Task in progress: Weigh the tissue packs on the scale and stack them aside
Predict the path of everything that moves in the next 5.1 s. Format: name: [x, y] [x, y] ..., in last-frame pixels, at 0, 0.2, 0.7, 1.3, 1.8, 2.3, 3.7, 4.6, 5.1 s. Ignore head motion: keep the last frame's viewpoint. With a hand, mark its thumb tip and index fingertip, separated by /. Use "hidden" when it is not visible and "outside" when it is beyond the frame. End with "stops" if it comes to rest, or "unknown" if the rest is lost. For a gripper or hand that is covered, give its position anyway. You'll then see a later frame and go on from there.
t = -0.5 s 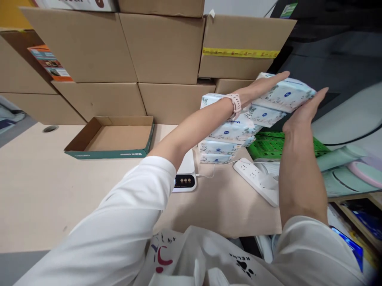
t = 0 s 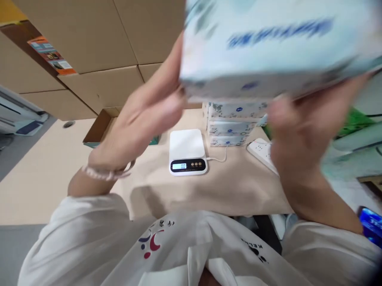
floral Manhua tissue pack: [278, 48] [178, 132] [185, 140] stops
left hand: [196, 87]/[224, 49] [151, 159]/[159, 132] [170, 162]/[167, 135] [143, 150]/[145, 140] [141, 150]/[136, 157] [141, 150]/[137, 159] [144, 149]/[138, 160] stops

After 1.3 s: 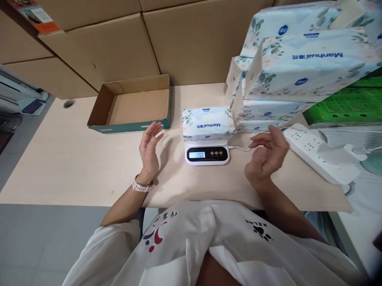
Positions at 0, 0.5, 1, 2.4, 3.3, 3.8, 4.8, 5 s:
floral Manhua tissue pack: [208, 123] [208, 123] [208, 123] [208, 123] [208, 123] [208, 123] [195, 111] [144, 91]
left hand: [156, 137]/[156, 125] [153, 137]/[147, 145] [154, 137]/[149, 147] [157, 135]/[151, 148] stops
right hand: [256, 148]/[267, 126] [290, 151]/[295, 130] [290, 152]/[286, 131] [282, 146]/[269, 131] [280, 145]/[263, 131] [276, 143]/[258, 131] [211, 135]/[208, 129] [168, 117]/[168, 103]

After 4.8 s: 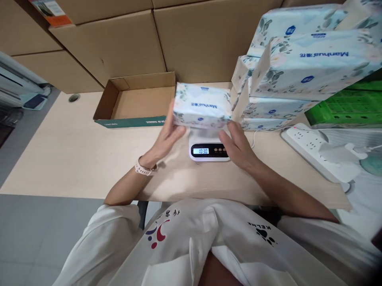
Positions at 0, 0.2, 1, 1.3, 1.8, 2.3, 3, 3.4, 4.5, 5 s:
floral Manhua tissue pack: [313, 66] [313, 66] [313, 66] [313, 66] [313, 66] [315, 58] [213, 118] stops
floral Manhua tissue pack: [202, 106] [154, 84] [139, 92] [125, 88] [122, 88] stops
right hand: [217, 129]/[213, 125] [176, 111]/[175, 98] [158, 117]/[165, 118] [158, 117]/[165, 118] [208, 122]/[198, 95] [341, 85]/[340, 64] [230, 131]/[224, 129] [263, 136]/[249, 128] [270, 134]/[250, 129] [267, 132]/[249, 128]

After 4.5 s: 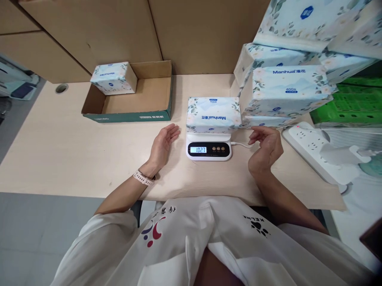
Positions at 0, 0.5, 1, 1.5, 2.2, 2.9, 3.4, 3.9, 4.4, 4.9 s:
floral Manhua tissue pack: [214, 114] [214, 114] [214, 114] [214, 114] [214, 114] [214, 109] [151, 87] [146, 92] [143, 78] [147, 78]
left hand: [165, 126]/[175, 125] [166, 127]/[176, 125] [167, 127]/[178, 129] [168, 127]/[182, 126] [168, 128]/[181, 128] [186, 116]/[190, 94] [137, 88]/[131, 82] [128, 84]/[109, 75] [132, 85]/[115, 72] [254, 85]/[257, 77]
right hand: [272, 135]/[250, 129] [269, 133]/[249, 128] [266, 132]/[246, 128] [263, 127]/[245, 126] [262, 127]/[244, 126] [232, 130]/[227, 117] [159, 99]/[162, 86] [149, 100]/[141, 87] [155, 98]/[148, 79] [356, 90]/[311, 66]

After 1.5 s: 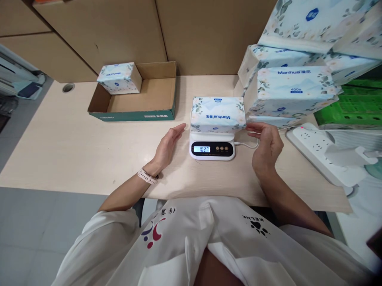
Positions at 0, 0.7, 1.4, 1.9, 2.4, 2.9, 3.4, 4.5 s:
floral Manhua tissue pack: [292, 92] [292, 92] [292, 92] [292, 92] [292, 92] [292, 92] [288, 91] [217, 111]
floral Manhua tissue pack: [218, 114] [218, 114] [219, 108] [155, 87] [150, 91] [148, 78] [152, 77] [152, 77]
left hand: [173, 126]/[186, 126] [173, 126]/[185, 127] [191, 114]/[195, 94] [142, 87]/[137, 82] [135, 83]/[116, 74] [138, 84]/[122, 72] [260, 84]/[262, 77] [177, 126]/[176, 120]
right hand: [268, 126]/[249, 126] [267, 126]/[248, 126] [237, 129]/[231, 117] [164, 98]/[167, 86] [154, 99]/[146, 87] [160, 97]/[154, 79] [364, 89]/[317, 66] [293, 122]/[295, 109]

